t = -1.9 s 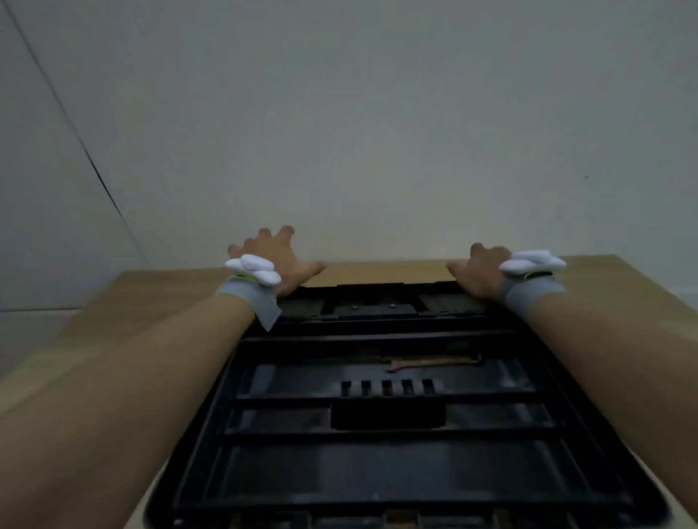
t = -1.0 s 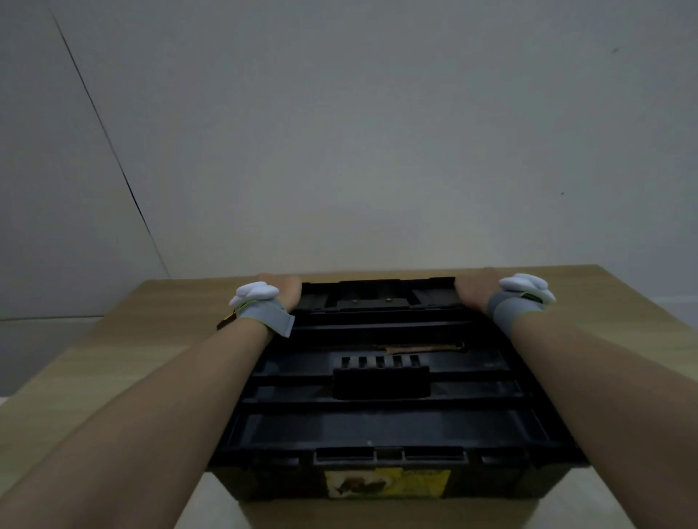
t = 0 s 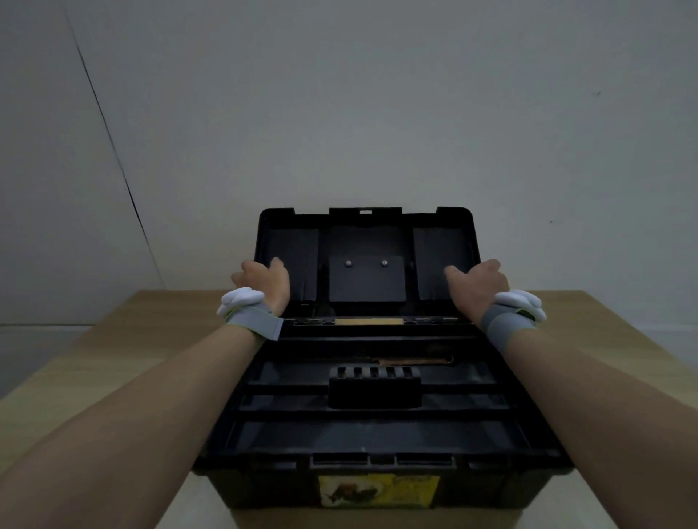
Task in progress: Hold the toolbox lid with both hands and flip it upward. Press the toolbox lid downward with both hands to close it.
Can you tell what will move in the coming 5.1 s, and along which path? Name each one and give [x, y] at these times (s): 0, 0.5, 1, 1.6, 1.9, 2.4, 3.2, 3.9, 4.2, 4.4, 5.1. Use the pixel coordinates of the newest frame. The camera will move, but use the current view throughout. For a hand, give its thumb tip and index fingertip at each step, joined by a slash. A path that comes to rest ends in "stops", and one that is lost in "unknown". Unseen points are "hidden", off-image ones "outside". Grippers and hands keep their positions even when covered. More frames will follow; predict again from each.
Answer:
black and yellow toolbox lid: [366, 264] [368, 251] [365, 244] [365, 244] [366, 246] [368, 249] [371, 259] [376, 275] [380, 283] [381, 294] [384, 326]
left hand: [272, 259]/[253, 272] [275, 233]/[252, 244] [266, 216]/[245, 223] [266, 182]/[242, 190] [268, 181]/[247, 179] [266, 182]/[244, 181] [294, 211]/[264, 203] [304, 255]/[264, 234] [308, 276]/[264, 251] [307, 298]/[263, 267] [304, 343]/[259, 310]
right hand: [452, 268]/[483, 275] [455, 253]/[487, 253] [452, 230]/[480, 232] [460, 201]/[495, 195] [465, 191]/[500, 184] [465, 187]/[489, 182] [465, 208]/[497, 198] [481, 246]/[514, 226] [490, 262]/[520, 240] [494, 281]/[522, 259] [499, 330]/[527, 300]

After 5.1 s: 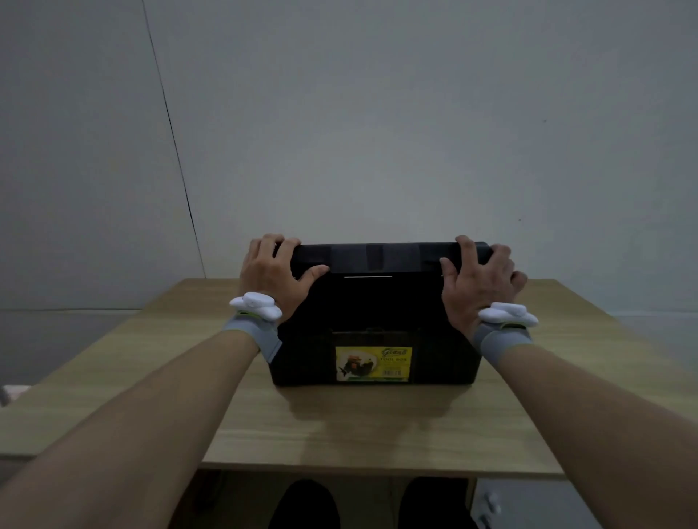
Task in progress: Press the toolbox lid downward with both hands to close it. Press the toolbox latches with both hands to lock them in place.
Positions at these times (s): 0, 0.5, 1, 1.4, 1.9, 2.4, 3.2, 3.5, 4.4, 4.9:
black and yellow toolbox lid: [373, 259] [375, 271] [374, 275] [374, 279] [372, 284] [374, 285] [373, 285] [373, 284] [370, 275] [370, 268]
left hand: [322, 266]/[294, 248] [324, 285]/[294, 265] [323, 298]/[294, 277] [321, 305]/[293, 285] [321, 314]/[292, 296] [323, 319]/[294, 300] [349, 311]/[324, 292] [348, 309]/[322, 292] [347, 296]/[323, 280] [346, 287]/[325, 272]
right hand: [447, 259]/[466, 243] [440, 279]/[467, 260] [440, 294]/[469, 275] [439, 302]/[469, 283] [439, 312]/[470, 294] [442, 317]/[471, 298] [400, 313]/[418, 292] [401, 313]/[419, 293] [396, 301]/[414, 282] [393, 292]/[412, 273]

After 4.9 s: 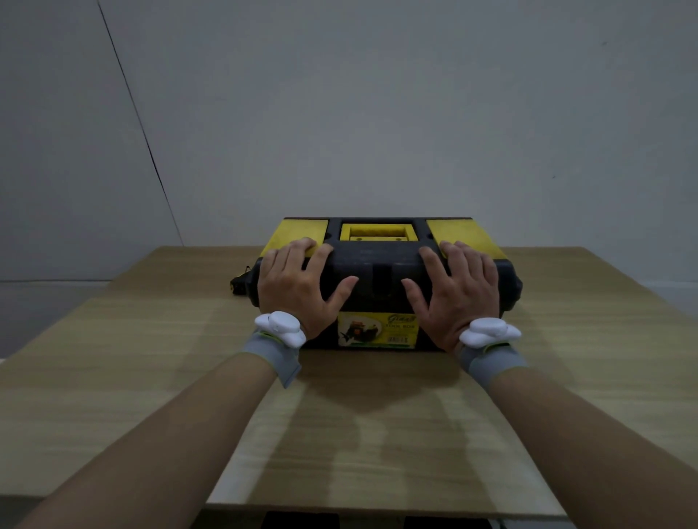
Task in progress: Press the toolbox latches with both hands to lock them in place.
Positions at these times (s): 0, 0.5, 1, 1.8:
black and yellow toolbox lid: [380, 244] [376, 234] [375, 231] [375, 227]
left hand: [349, 271]/[322, 249] [348, 259]/[320, 238] [347, 256]/[322, 236] [346, 252]/[323, 236]
right hand: [410, 276]/[433, 251] [404, 264]/[426, 241] [402, 259]/[423, 237] [399, 253]/[418, 237]

